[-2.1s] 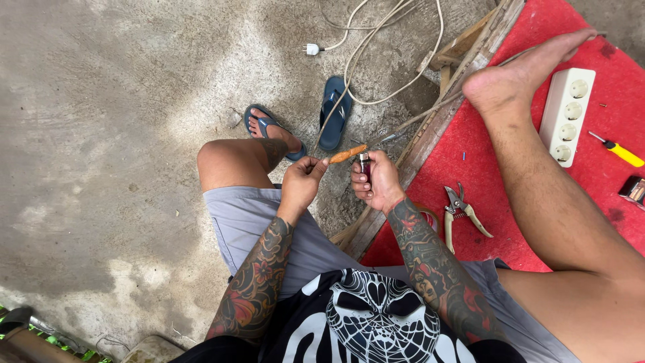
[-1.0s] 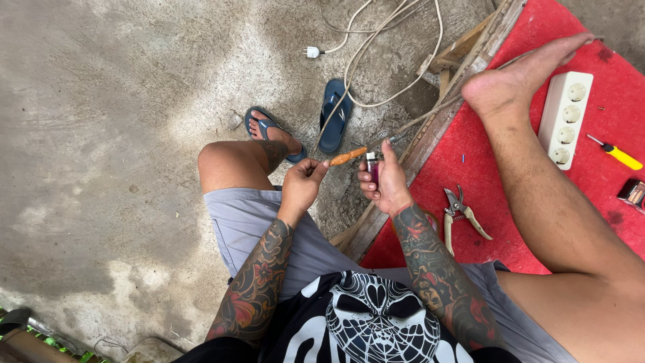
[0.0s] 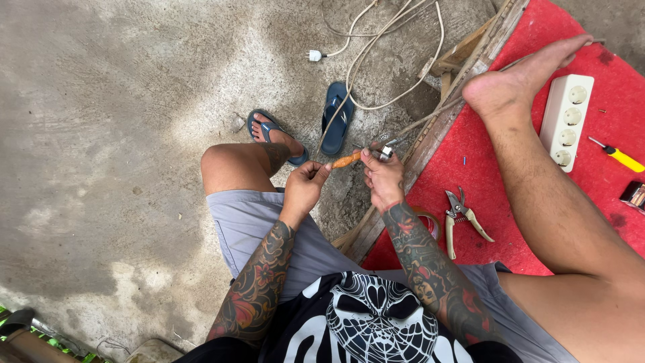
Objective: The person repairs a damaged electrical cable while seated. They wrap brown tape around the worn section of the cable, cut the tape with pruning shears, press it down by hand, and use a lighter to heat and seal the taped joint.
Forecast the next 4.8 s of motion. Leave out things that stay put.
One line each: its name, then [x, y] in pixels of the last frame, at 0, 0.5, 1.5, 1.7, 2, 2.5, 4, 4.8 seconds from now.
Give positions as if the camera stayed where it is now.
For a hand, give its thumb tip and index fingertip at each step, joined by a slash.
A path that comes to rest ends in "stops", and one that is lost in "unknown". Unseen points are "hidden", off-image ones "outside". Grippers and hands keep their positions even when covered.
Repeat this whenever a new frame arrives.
long grey-white electrical cable with taped joint: [346, 160] [372, 182] [378, 189] [378, 189] [378, 189] [369, 181] [386, 159] [400, 133]
purple lighter: [384, 156] [369, 227] [367, 221] [369, 220] [366, 218] [381, 213] [427, 175] [520, 81]
left hand: [329, 166]/[328, 175] [343, 205]/[346, 195] [349, 210]/[342, 204] [349, 210]/[342, 205] [349, 210]/[343, 204] [359, 204]/[346, 177] [393, 159]/[380, 167] [413, 112]/[437, 156]
right hand: [365, 148]/[370, 143] [375, 213]/[362, 223] [376, 207]/[366, 230] [376, 208]/[364, 227] [373, 206]/[360, 224] [395, 192]/[371, 212] [467, 131]/[426, 150] [535, 91]/[506, 48]

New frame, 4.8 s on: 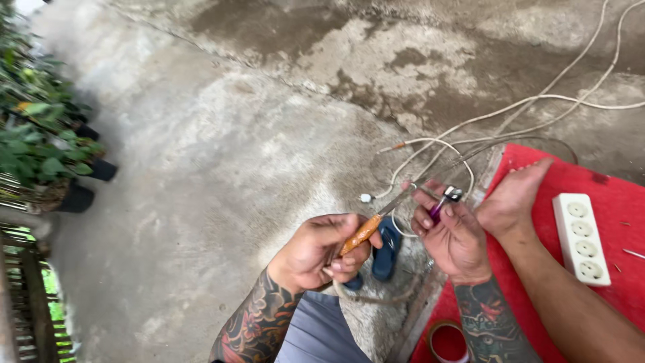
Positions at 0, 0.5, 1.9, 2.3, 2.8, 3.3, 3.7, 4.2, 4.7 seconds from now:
long grey-white electrical cable with taped joint: [362, 234] [359, 206] [366, 223] [373, 222] [377, 225] [382, 225] [381, 222] [380, 223] [390, 221]
purple lighter: [443, 205] [497, 169] [415, 242] [398, 244] [395, 240] [385, 245] [386, 245] [403, 231] [411, 229]
left hand: [351, 218]/[373, 242] [357, 233]/[348, 202] [360, 237]/[356, 219] [345, 227]/[347, 215] [331, 231]/[330, 211] [338, 232]/[337, 211] [338, 231]/[337, 210] [341, 231]/[341, 213] [369, 240]/[366, 228]
right hand: [452, 210]/[431, 188] [462, 163]/[464, 161] [421, 230]/[409, 225] [402, 220]/[397, 254] [404, 226]/[395, 251] [392, 227]/[382, 255] [393, 231]/[383, 259] [391, 232]/[383, 234] [391, 227]/[390, 229]

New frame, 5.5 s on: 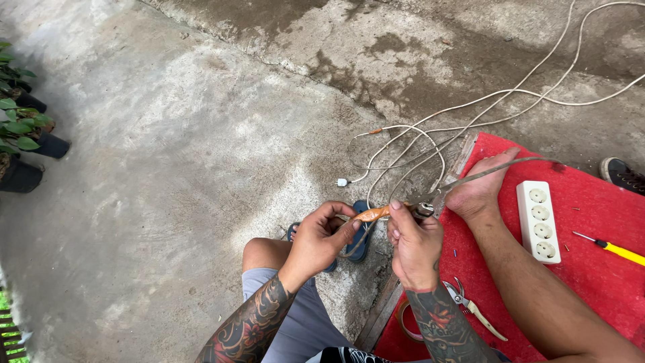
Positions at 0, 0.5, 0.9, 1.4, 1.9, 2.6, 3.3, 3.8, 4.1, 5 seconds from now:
long grey-white electrical cable with taped joint: [377, 213] [413, 250] [429, 310] [414, 309] [415, 313] [413, 311] [412, 310] [400, 310] [399, 312] outside
purple lighter: [422, 212] [462, 239] [450, 349] [411, 336] [410, 342] [403, 341] [402, 330] [406, 310] [416, 313] [486, 259]
left hand: [356, 225]/[354, 215] [377, 268]/[373, 281] [390, 312]/[385, 313] [371, 313]/[370, 312] [371, 317]/[371, 316] [371, 316]/[371, 313] [370, 316]/[371, 313] [366, 315]/[372, 314] [371, 312]/[373, 310] [227, 14]/[231, 23]
right hand: [397, 204]/[396, 210] [443, 239]/[438, 243] [469, 335]/[437, 342] [419, 327]/[408, 350] [420, 328]/[409, 356] [411, 326]/[403, 353] [411, 325]/[399, 342] [402, 317]/[405, 293] [407, 313]/[413, 304] [457, 240]/[460, 238]

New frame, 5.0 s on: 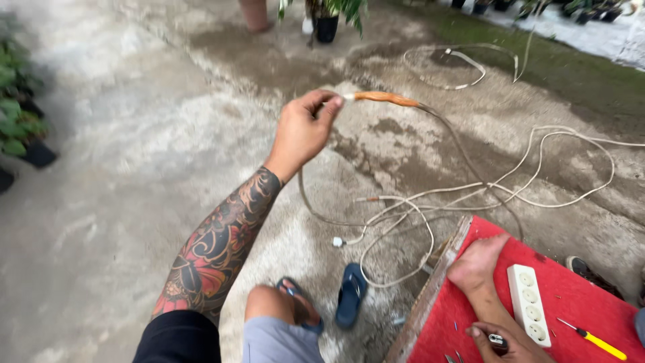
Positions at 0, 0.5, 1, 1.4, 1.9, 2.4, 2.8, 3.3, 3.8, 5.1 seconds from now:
long grey-white electrical cable with taped joint: [385, 98] [382, 77] [327, 164] [301, 200] [348, 270] [361, 306] [368, 310] [388, 320] [390, 316] [385, 311]
purple lighter: [497, 342] [495, 348] [485, 241] [415, 265] [374, 287] [410, 307] [421, 304] [438, 309] [429, 324] hidden
left hand: [337, 104]/[333, 108] [323, 74]/[319, 102] [282, 144]/[291, 154] [254, 177]/[264, 184] [337, 283]/[333, 265] [356, 314]/[355, 304] [367, 318]/[367, 310] [383, 329]/[381, 317] [381, 325]/[378, 319] [381, 317]/[381, 308]
right hand: [470, 319]/[472, 317] [462, 314]/[465, 300] [441, 229]/[444, 202] [410, 256]/[405, 239] [364, 275]/[362, 264] [384, 298]/[377, 286] [389, 300]/[385, 290] [402, 312]/[398, 302] [407, 315]/[403, 302] outside

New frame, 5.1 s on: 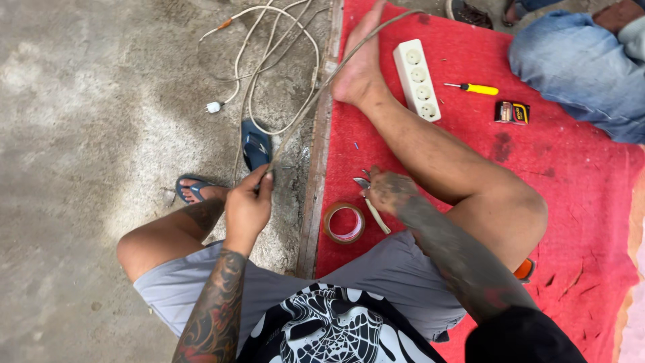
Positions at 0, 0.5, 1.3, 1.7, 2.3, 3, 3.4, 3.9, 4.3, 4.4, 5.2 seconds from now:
long grey-white electrical cable with taped joint: [271, 166] [260, 144] [256, 177] [279, 208] [277, 194] [289, 198] [289, 198] [284, 204] [287, 204] [286, 203] [277, 212]
roll of brown tape: [344, 223] [344, 223] [336, 216] [327, 242] [315, 224] [309, 231] [309, 237] [306, 229] [304, 230] [300, 226] [274, 215]
left hand: [268, 177]/[266, 167] [256, 153]/[252, 161] [253, 188]/[252, 178] [269, 223]/[269, 209] [273, 220]/[270, 210] [274, 204]/[268, 209] [228, 181]/[221, 177] [275, 222]/[266, 216] [274, 217]/[269, 224] [274, 217]/[269, 222] [265, 226]/[263, 222]
right hand: [372, 180]/[377, 174] [521, 222]/[532, 214] [304, 154]/[310, 129] [325, 257]/[321, 238] [299, 243]/[299, 223] [288, 232]/[296, 225] [295, 238]/[296, 232] [294, 235]/[294, 228] [294, 237]/[295, 230] [293, 235]/[292, 229] [289, 229]/[286, 213]

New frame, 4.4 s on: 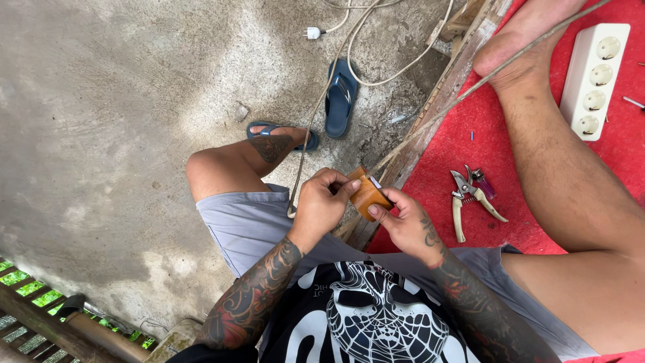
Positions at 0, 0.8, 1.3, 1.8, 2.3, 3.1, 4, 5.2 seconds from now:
long grey-white electrical cable with taped joint: [373, 171] [357, 176] [353, 157] [347, 148] [327, 159] [348, 170] [343, 155] [351, 165]
roll of brown tape: [370, 196] [346, 174] [336, 128] [320, 131] [347, 132] [373, 169] [326, 128] [352, 157]
left hand: [358, 183]/[350, 186] [347, 190]/[346, 185] [342, 176]/[330, 162] [332, 165]/[333, 163] [334, 163]/[318, 150] [342, 177]/[339, 170] [333, 169]/[340, 161] [340, 173]/[331, 178]
right hand: [369, 209]/[368, 200] [361, 197]/[363, 180] [352, 158]/[348, 143] [358, 155]/[360, 126] [343, 116]/[340, 121] [363, 168]/[356, 171] [355, 153]/[363, 125] [354, 170]/[349, 166]

